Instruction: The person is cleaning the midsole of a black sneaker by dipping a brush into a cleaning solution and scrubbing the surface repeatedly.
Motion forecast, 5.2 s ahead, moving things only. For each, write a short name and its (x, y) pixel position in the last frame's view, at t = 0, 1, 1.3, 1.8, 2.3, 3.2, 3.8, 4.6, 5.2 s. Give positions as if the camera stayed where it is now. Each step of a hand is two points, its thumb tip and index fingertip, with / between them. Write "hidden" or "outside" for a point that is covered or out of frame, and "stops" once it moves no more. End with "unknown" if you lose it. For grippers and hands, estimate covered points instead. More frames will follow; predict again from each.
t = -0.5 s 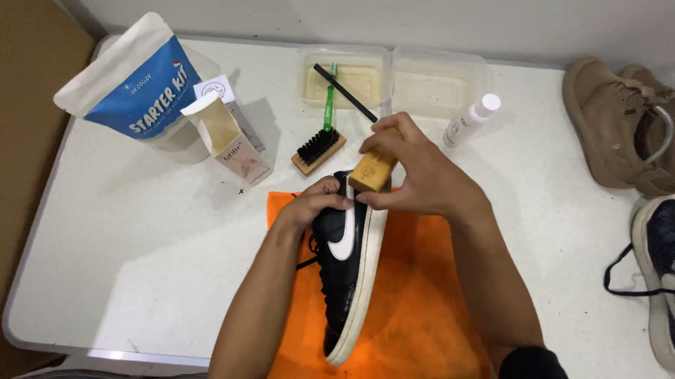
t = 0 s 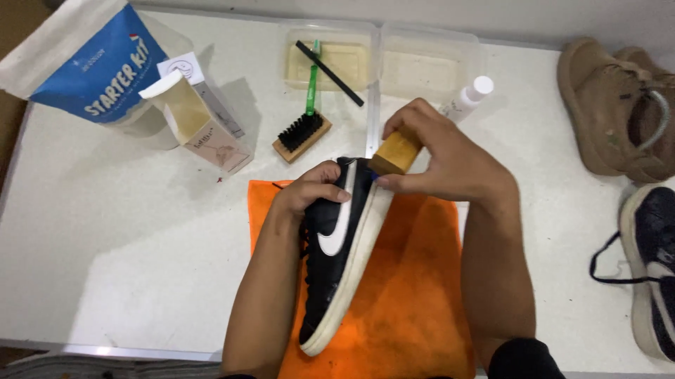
black sneaker with white swoosh: (337, 251) (340, 246) (340, 248) (339, 249) (357, 257) (334, 255) (332, 251) (332, 228) (334, 220)
wooden brush with blue bristles: (398, 151) (384, 120) (385, 130) (382, 131) (384, 151) (370, 188) (375, 187) (391, 179) (409, 40)
left hand: (348, 202)/(344, 195) (343, 189)/(318, 188) (330, 187)/(306, 201) (323, 178)/(338, 144) (349, 189)/(359, 164) (357, 169)/(363, 157) (352, 161)/(367, 150) (360, 136)/(378, 131) (341, 130)/(362, 125)
right hand: (382, 187)/(385, 137) (365, 149)/(382, 93) (406, 112)/(373, 105) (397, 115)/(370, 107) (394, 173)/(361, 116) (371, 238)/(360, 151) (370, 236)/(379, 148) (398, 233)/(395, 129) (390, 35)/(447, 15)

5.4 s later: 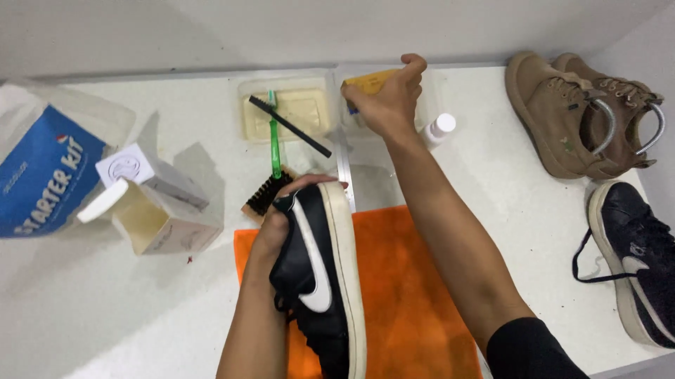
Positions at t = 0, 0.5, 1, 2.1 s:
wooden brush with blue bristles: (369, 87) (371, 85) (366, 194) (357, 291)
left hand: (278, 220)/(335, 182) (312, 199)/(334, 187) (263, 217)/(330, 180) (297, 195)/(320, 182)
right hand: (347, 91)/(399, 62) (342, 94)/(403, 59) (382, 234)/(360, 158) (350, 353)/(332, 291)

